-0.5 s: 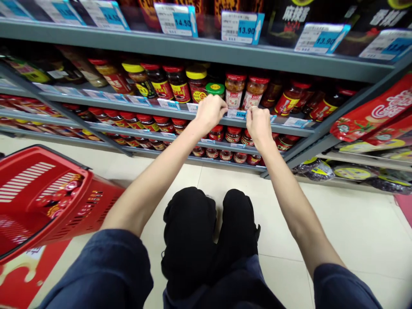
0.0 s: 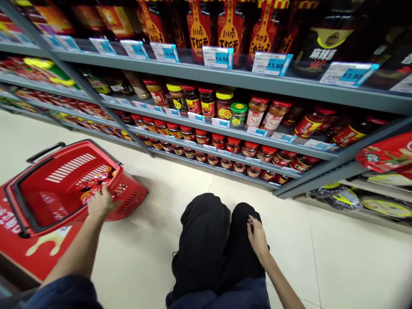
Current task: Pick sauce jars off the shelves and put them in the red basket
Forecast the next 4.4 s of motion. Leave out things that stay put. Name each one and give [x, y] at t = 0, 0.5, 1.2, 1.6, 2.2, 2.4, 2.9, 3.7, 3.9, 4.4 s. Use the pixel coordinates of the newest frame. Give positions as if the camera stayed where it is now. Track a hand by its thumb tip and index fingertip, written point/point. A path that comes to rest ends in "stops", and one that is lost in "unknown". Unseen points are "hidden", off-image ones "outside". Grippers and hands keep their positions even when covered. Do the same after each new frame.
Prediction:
red shopping basket: [72, 187] [80, 210] [92, 246] [110, 237] stops
beige sauce jar with red lid: hidden hidden [154, 251] [144, 249] [106, 242] [188, 202] [290, 180] [270, 173] stops
right hand: [249, 221]/[247, 215] [249, 224]/[245, 217] [241, 222]/[238, 217] [243, 225]/[240, 219] [228, 213]/[223, 203] [187, 239]/[199, 193] [313, 203]/[289, 181] [285, 184]/[277, 167] [278, 184]/[271, 169] [272, 185]/[269, 173]

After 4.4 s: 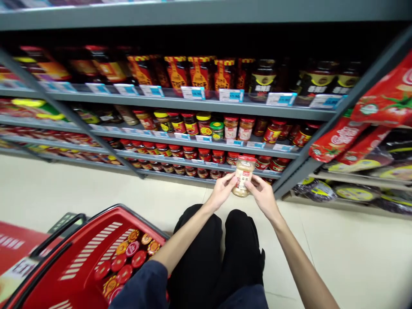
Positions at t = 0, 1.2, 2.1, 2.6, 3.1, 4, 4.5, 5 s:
red shopping basket: [97, 260] [90, 303] [12, 238] outside outside outside stops
beige sauce jar with red lid: [243, 176] [197, 193] [156, 175] [106, 143] [94, 159] [88, 128] [80, 112] [96, 113]
left hand: [238, 178]/[242, 171] outside [62, 240]/[65, 247] unknown
right hand: [245, 182]/[244, 174] [194, 199]/[197, 187] [152, 178]/[160, 171] [98, 147]/[111, 143] [85, 161]/[103, 157] [77, 129]/[98, 126] [69, 118]/[87, 113] [92, 119]/[103, 113]

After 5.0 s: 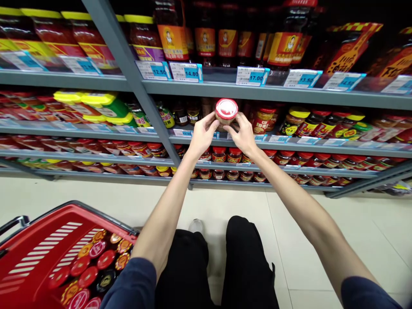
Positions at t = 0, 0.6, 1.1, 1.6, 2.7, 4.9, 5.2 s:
yellow-lidded jar with black label: hidden hidden hidden hidden hidden [116, 272] [204, 202]
left hand: [222, 120]/[220, 110] [216, 126]/[217, 115] [213, 126]/[215, 117] [198, 128]/[199, 126] [196, 137]/[198, 136] outside/[52, 294] [163, 192]/[190, 186]
right hand: [223, 124]/[225, 115] [221, 125]/[221, 115] [222, 123]/[222, 115] [220, 133]/[220, 133] [221, 137]/[219, 134] [168, 275]/[157, 240] [222, 227]/[201, 209]

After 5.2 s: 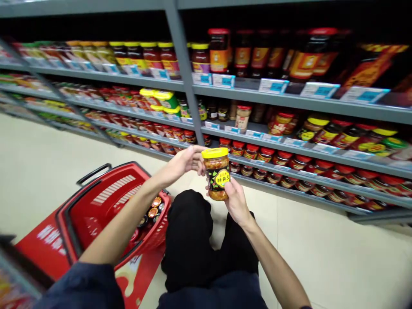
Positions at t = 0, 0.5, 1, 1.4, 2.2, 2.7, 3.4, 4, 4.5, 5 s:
yellow-lidded jar with black label: [218, 173] [261, 164] [263, 164] [261, 164] [270, 168] [279, 173] [276, 176] [306, 158] [314, 142] [316, 136]
left hand: [199, 150]/[211, 156] [263, 177]/[263, 166] [262, 172]/[264, 166] [261, 172]/[263, 165] [268, 175]/[270, 170] [274, 184]/[277, 171] [272, 187]/[274, 170] [276, 147]/[276, 145] [285, 133]/[275, 123] [283, 131]/[276, 123]
right hand: [225, 181]/[215, 174] [272, 173]/[263, 162] [271, 170]/[267, 161] [269, 171]/[268, 160] [281, 173]/[276, 164] [277, 178]/[282, 167] [276, 174]/[281, 167] [306, 156]/[313, 146] [315, 139]/[322, 131] [316, 135]/[326, 123]

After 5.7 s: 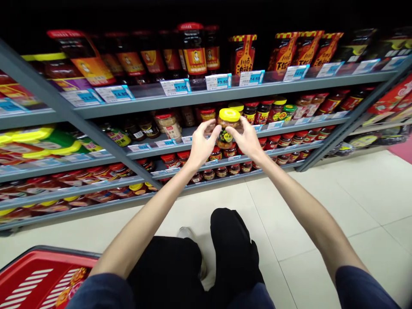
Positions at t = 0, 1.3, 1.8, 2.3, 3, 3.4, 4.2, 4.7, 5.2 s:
yellow-lidded jar with black label: [227, 128] [196, 168] [228, 181] [264, 195] [237, 133] [231, 122] [228, 115] [225, 117] [224, 117]
left hand: [220, 128]/[219, 122] [200, 183]/[203, 169] unknown

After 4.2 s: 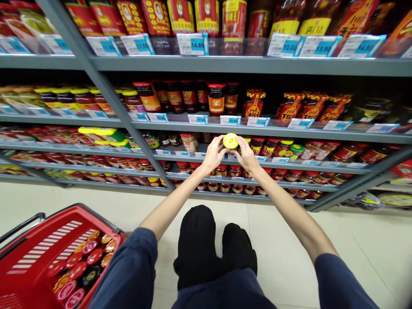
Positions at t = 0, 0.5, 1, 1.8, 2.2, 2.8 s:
left hand: [228, 149]/[228, 137] [226, 146]/[227, 139] [231, 145]/[231, 136] [229, 145]/[231, 137] [219, 140]/[217, 134] [218, 143]/[215, 134]
right hand: [233, 150]/[233, 136] [232, 149]/[233, 138] [240, 142]/[240, 138] [242, 147]/[242, 137] [230, 146]/[231, 136] [229, 145]/[231, 137]

